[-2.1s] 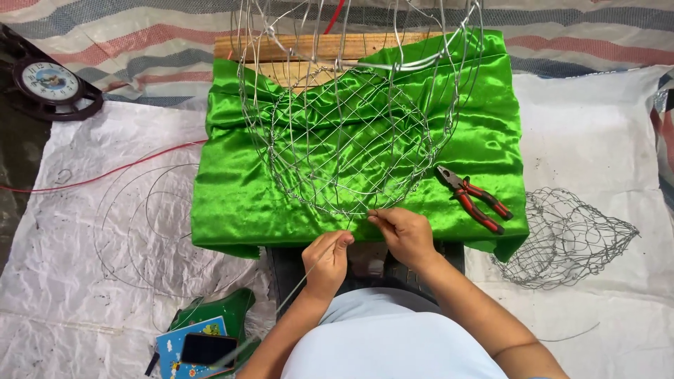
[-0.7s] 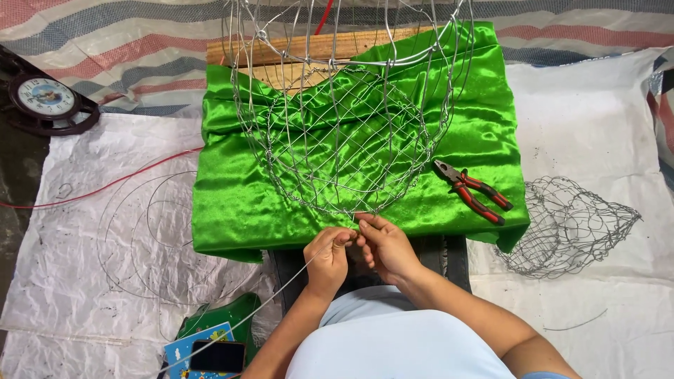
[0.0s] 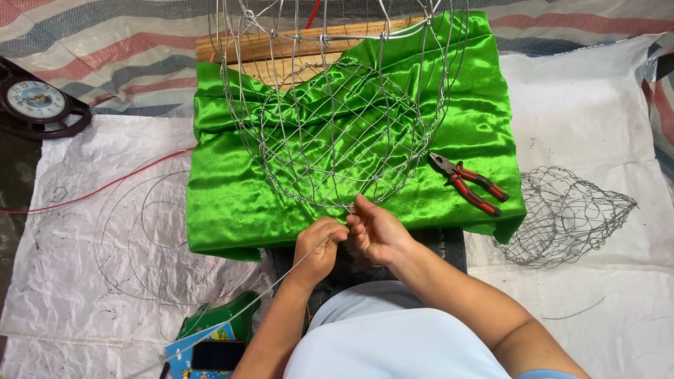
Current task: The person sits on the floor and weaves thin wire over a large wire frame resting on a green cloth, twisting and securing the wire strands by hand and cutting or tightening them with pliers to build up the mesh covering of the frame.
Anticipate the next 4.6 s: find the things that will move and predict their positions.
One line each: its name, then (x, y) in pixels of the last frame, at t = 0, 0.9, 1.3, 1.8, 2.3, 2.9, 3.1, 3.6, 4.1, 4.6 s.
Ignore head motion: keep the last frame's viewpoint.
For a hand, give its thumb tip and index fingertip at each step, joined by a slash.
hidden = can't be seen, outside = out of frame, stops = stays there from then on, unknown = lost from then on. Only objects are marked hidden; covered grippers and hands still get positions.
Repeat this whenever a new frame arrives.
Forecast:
large wire basket frame: (339, 99) (340, 96) (337, 95) (333, 93) (332, 88) (331, 80) stops
long silver wire strand: (265, 293) (215, 288) (237, 302) (182, 185) (181, 139) (537, 136) (537, 133) (191, 99) (182, 201) (210, 219)
left hand: (345, 229)/(349, 235) (354, 225)/(354, 210) (365, 230)/(361, 193) (371, 229)/(364, 184) (375, 205)/(375, 184) (372, 200)/(362, 158) (380, 203)/(372, 169) (359, 177)/(357, 185) (359, 197)/(359, 195) (357, 203)/(358, 198)
right hand: (361, 195)/(355, 210) (360, 213)/(361, 208) (366, 208)/(367, 203) (368, 200)/(369, 196) (379, 192)/(379, 189) (374, 181)/(375, 171) (374, 182)/(375, 173) (372, 178)/(372, 168) (373, 178)/(373, 175) (373, 175)/(368, 175)

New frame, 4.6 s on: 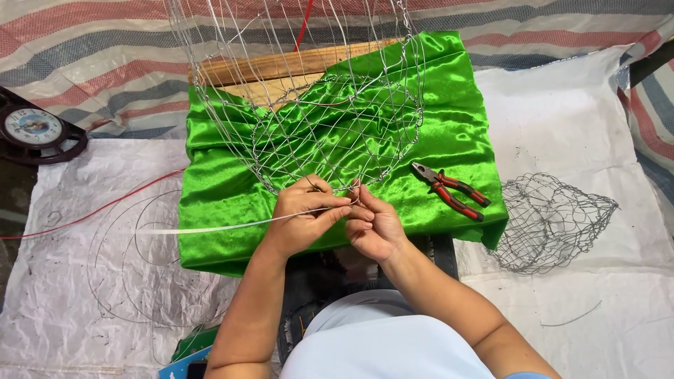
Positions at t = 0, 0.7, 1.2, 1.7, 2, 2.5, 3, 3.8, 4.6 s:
long silver wire strand: (205, 230) (234, 265) (248, 279) (235, 273) (200, 282) (209, 289) (228, 293) (276, 294) (271, 296)
left hand: (347, 208)/(347, 203) (346, 212)/(344, 203) (349, 206)/(345, 198) (348, 202)/(343, 195) (354, 203)/(349, 197) (349, 209)/(348, 201) (347, 214)/(344, 204) (350, 217)/(347, 206) (347, 222)/(347, 209)
right hand: (362, 183)/(357, 183) (355, 191)/(349, 182) (358, 186)/(355, 186) (355, 195)/(351, 192) (369, 205)/(363, 189) (360, 196)/(350, 174) (352, 196)/(347, 179) (352, 192)/(346, 180) (351, 191)/(341, 179)

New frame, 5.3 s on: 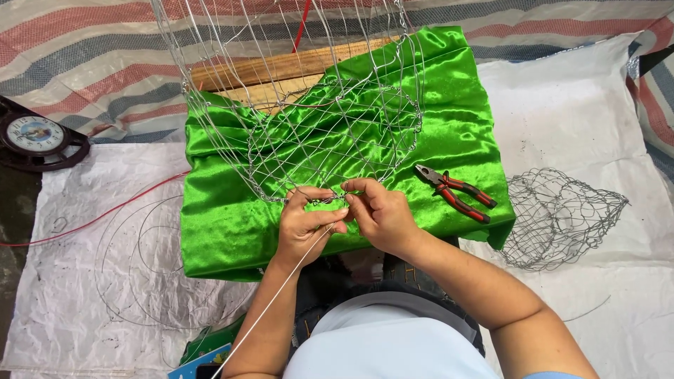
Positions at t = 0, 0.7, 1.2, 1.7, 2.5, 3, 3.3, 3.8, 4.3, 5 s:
long silver wire strand: (274, 298) (286, 297) (285, 297) (197, 250) (174, 250) (188, 213) (177, 191) (175, 184) (183, 193) (192, 213)
left hand: (346, 228)/(346, 213) (345, 228)/(345, 216) (343, 227)/(340, 217) (331, 224)/(331, 216) (342, 221)/(341, 219) (345, 219)/(344, 215) (347, 217)/(351, 215) (344, 214)/(347, 211) (338, 215)/(343, 209) (348, 220)/(352, 216)
right hand: (352, 196)/(344, 187) (351, 202)/(348, 196) (348, 205)/(344, 193) (342, 211)/(336, 192) (340, 218)/(340, 189) (341, 216)/(345, 188) (360, 229)/(364, 204) (352, 212)/(348, 203) (349, 215)/(348, 206) (355, 208)/(354, 210)

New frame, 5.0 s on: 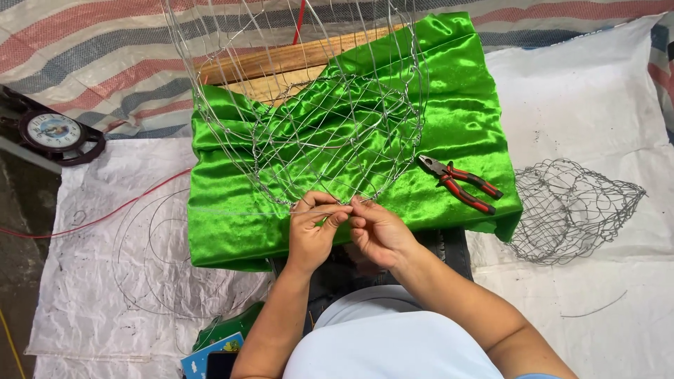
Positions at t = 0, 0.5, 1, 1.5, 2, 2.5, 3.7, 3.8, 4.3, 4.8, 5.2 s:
long silver wire strand: (195, 208) (177, 200) (179, 214) (191, 226) (179, 236) (177, 217) (217, 177) (218, 183) (253, 177) (176, 229) (198, 202)
red and black pliers: (456, 181) (456, 181) (459, 180) (395, 247) (378, 240) (380, 237) (377, 235) (378, 232) (382, 229) stops
right hand: (357, 200)/(356, 202) (421, 190)/(429, 174) (456, 190)/(459, 164) (399, 246)/(382, 245) (384, 229)/(363, 233) (388, 226)/(374, 234) (380, 237)/(377, 243) (378, 237)/(378, 246) (392, 240)/(382, 225) (387, 240)/(376, 224) (386, 240)/(378, 213)

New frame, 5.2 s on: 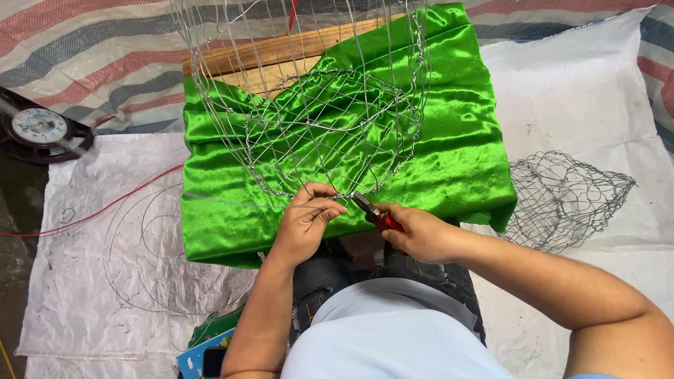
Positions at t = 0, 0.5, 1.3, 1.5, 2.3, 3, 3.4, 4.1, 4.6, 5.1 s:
long silver wire strand: (195, 196) (191, 259) (201, 244) (204, 260) (185, 267) (191, 259) (254, 288) (178, 212) (182, 213) (194, 231)
red and black pliers: (380, 218) (379, 224) (393, 235) (388, 232) (387, 225) (382, 220) (377, 212) stops
right hand: (384, 235)/(376, 209) (384, 236)/(373, 220) (401, 243)/(381, 233) (396, 232)/(377, 231) (394, 226)/(378, 225) (383, 224)/(383, 234) (381, 221)/(378, 212) (379, 226)/(376, 226) (381, 224)/(382, 230) (382, 221)/(385, 230)

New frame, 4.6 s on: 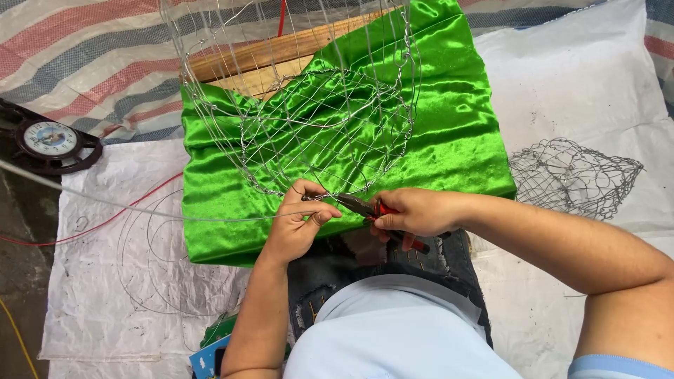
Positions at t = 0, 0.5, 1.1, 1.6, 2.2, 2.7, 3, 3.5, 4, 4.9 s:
long silver wire strand: (179, 217) (191, 235) (261, 292) (172, 190) (187, 175) (251, 111) (213, 145) (209, 192) (211, 252) (221, 122)
right hand: (378, 220)/(379, 226) (379, 217)/(382, 225) (381, 218)/(384, 219) (378, 220)/(381, 222) (376, 216)/(380, 224) (378, 219)/(383, 218) (378, 219)/(381, 224) (385, 220)/(382, 226) (382, 218)/(387, 227) (393, 202)/(387, 191)

